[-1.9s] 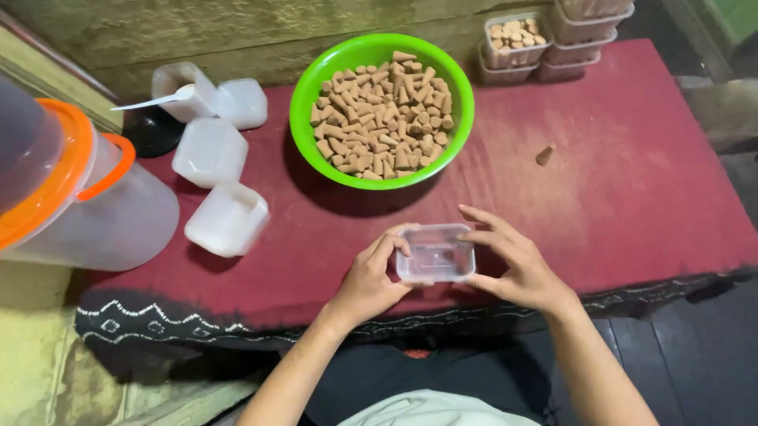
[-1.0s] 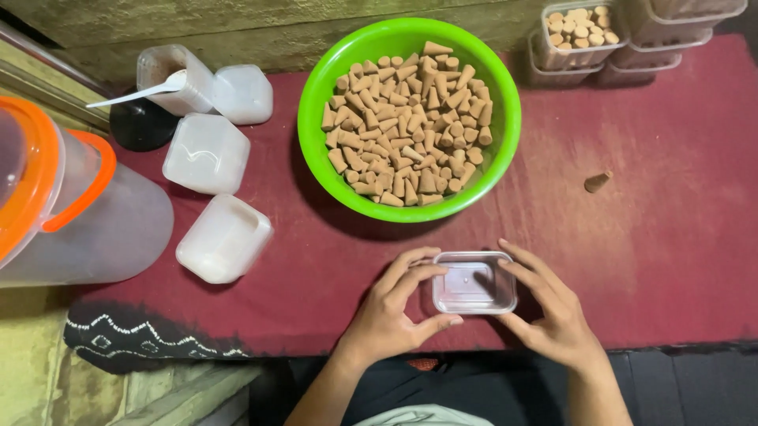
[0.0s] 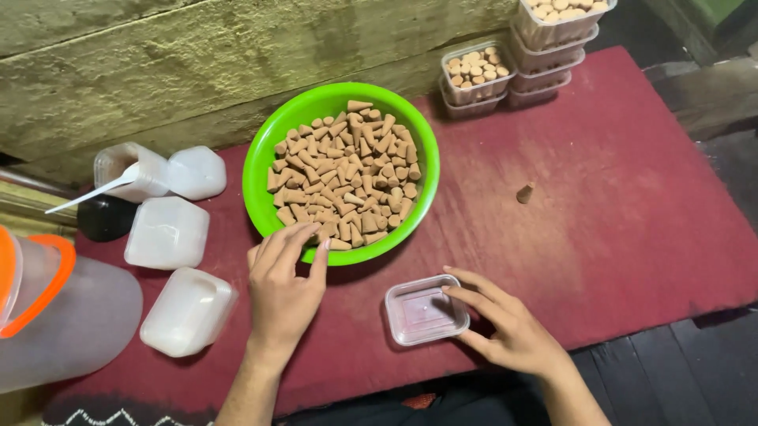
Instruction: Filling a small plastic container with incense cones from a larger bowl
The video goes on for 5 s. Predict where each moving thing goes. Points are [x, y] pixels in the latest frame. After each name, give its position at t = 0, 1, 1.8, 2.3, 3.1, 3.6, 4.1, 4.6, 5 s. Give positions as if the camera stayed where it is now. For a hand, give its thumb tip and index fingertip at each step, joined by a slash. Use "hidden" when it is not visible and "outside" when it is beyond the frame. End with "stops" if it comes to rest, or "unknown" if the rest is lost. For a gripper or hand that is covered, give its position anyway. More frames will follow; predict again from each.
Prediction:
brown incense cone: hidden [299, 208] hidden hidden [429, 291] stops
brown incense cone: hidden hidden hidden hidden hidden hidden hidden [376, 278] [370, 302]
left hand: [323, 242]/[319, 228] [309, 208]/[314, 200] [431, 297]/[448, 285] [436, 287]/[451, 278] [345, 184]/[345, 167] [349, 154]/[353, 124] [354, 148]/[357, 138] [374, 292]/[360, 286] [360, 308]/[370, 288]
right hand: [452, 330]/[444, 288] [453, 335]/[444, 293] [452, 332]/[459, 256] [455, 331]/[455, 259] [444, 331]/[434, 297] [440, 332]/[427, 290] stops

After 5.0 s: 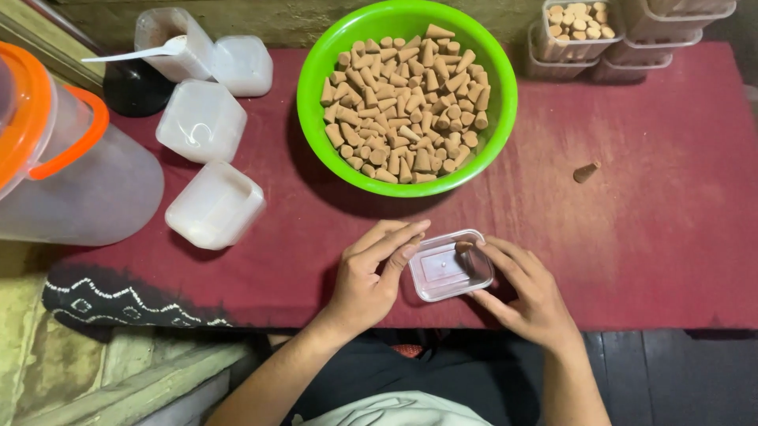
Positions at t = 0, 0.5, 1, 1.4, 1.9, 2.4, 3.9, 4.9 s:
brown incense cone: [415, 240] [461, 246] [463, 245] [453, 250] stops
left hand: [413, 241]/[430, 222] [454, 260]/[460, 255] [457, 253]/[466, 246] [450, 254]/[457, 225] [331, 249]/[330, 237] [306, 246]/[315, 240] [295, 236]/[298, 232] [308, 238]/[304, 226]
right hand: [472, 288]/[478, 242] [475, 287]/[483, 241] [477, 288]/[483, 244] [478, 288]/[483, 247] [507, 265]/[510, 251] [504, 261]/[500, 247] [454, 63]/[437, 59] [503, 228]/[488, 221]

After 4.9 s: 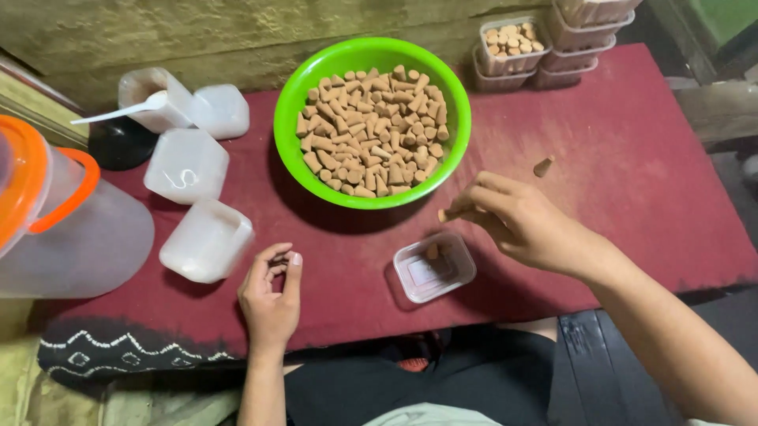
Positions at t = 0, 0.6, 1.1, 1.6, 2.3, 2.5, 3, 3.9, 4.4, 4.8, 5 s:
brown incense cone: [448, 214] [434, 234] [424, 250] [423, 252] stops
left hand: [294, 258]/[289, 247] [297, 257]/[290, 246] [296, 256]/[290, 245] [295, 256]/[289, 246] [301, 261]/[297, 248] [304, 259]/[300, 248] [352, 188]/[353, 180] [377, 161]/[396, 147] [380, 162]/[391, 154] [385, 145]/[404, 134] [394, 134]/[411, 113]
right hand: [462, 220]/[449, 216] [427, 261]/[426, 262] [430, 262]/[421, 261] [431, 261]/[410, 267] [421, 264]/[406, 258] [444, 236]/[439, 229] [462, 169]/[459, 132] [471, 170]/[465, 133] stops

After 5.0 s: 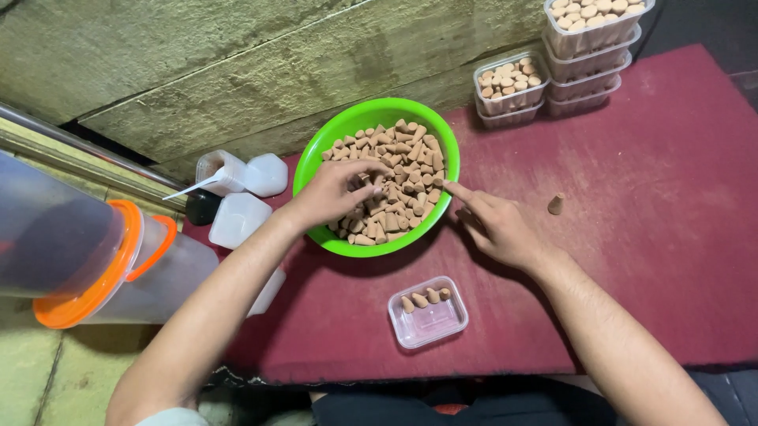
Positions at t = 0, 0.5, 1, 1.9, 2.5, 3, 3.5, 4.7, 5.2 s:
brown incense cone: [377, 183] [424, 201] [447, 221] [432, 300] [437, 301] stops
brown incense cone: hidden hidden hidden [370, 292] [400, 305] hidden hidden [430, 304] [430, 304]
brown incense cone: hidden hidden hidden [354, 298] hidden hidden hidden [404, 294] [402, 303]
left hand: [378, 189]/[391, 170] [422, 212]/[432, 183] [447, 228]/[455, 199] [370, 306]/[377, 277] [389, 311]/[409, 295] [422, 309]/[431, 305] [422, 315]/[436, 299] [419, 308]/[410, 295] [404, 318]/[410, 313]
right hand: [462, 215]/[442, 184] [458, 215]/[450, 194] [461, 222]/[461, 218] [424, 299]/[420, 297] [431, 292]/[424, 287] [439, 256]/[432, 242] [442, 254]/[432, 246] [445, 246]/[437, 243] [440, 244]/[432, 241]

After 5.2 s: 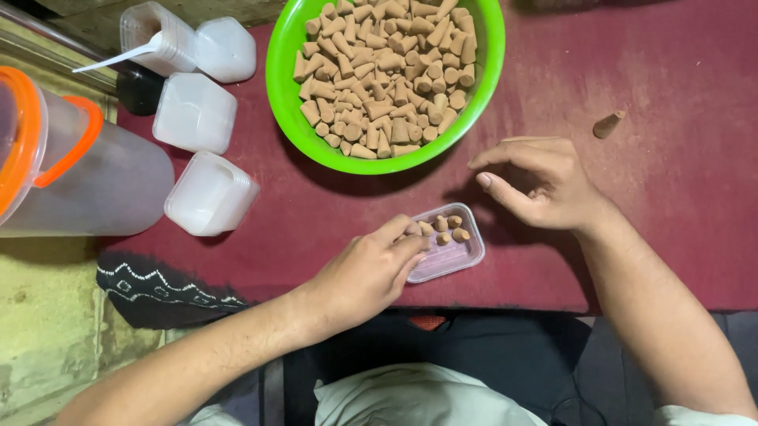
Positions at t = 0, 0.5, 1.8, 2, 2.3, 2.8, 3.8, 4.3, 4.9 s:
brown incense cone: [419, 240] hidden [435, 247] stops
brown incense cone: hidden hidden hidden hidden [378, 52] [496, 120] [400, 243] [401, 245] hidden
brown incense cone: hidden hidden hidden hidden hidden hidden [338, 216] [340, 216] [416, 245]
left hand: [419, 257]/[425, 251] [423, 251]/[437, 242] [337, 74]/[347, 61] [341, 57]/[348, 53] [379, 69]/[383, 32] [512, 138]/[507, 95] [342, 222]/[336, 206] [340, 220]/[336, 205] [414, 246]/[418, 227]
right hand: [479, 172]/[468, 166] [483, 173]/[469, 162] [506, 134]/[502, 130] [505, 136]/[499, 133] [493, 139]/[490, 137] [483, 158]/[501, 136] [420, 248]/[415, 249] [405, 253]/[419, 253] [414, 245]/[409, 237]

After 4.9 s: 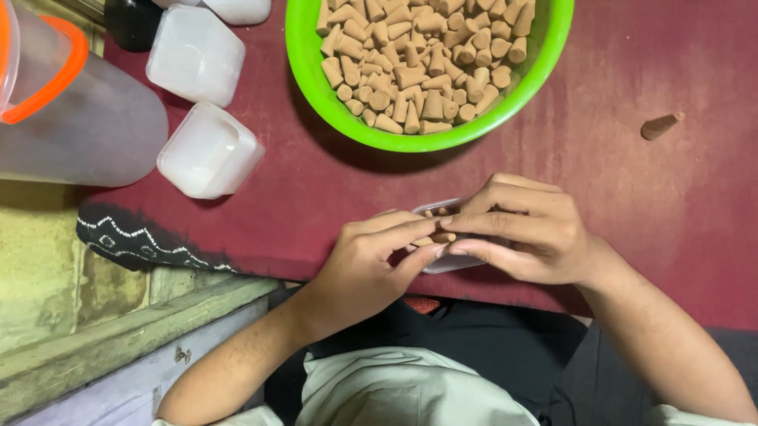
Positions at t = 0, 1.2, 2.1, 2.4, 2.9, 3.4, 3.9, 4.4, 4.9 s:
brown incense cone: [442, 237] [489, 249] stops
brown incense cone: [422, 241] hidden [458, 246] [457, 243] hidden hidden hidden [476, 258] [476, 258]
left hand: [445, 240]/[454, 220] [485, 260]/[493, 242] [450, 251]/[449, 266] [452, 248]/[452, 255] [421, 262]/[436, 260] [442, 251]/[438, 266] [468, 249]/[466, 254] [411, 66]/[419, 41] [400, 14]/outside
right hand: [449, 241]/[445, 231] [525, 217]/[514, 206] [525, 162]/[520, 162] [529, 167]/[520, 169] [544, 166]/[533, 165] [545, 169]/[533, 168] [539, 168]/[527, 164] [539, 150]/[535, 139] [536, 142]/[526, 130]

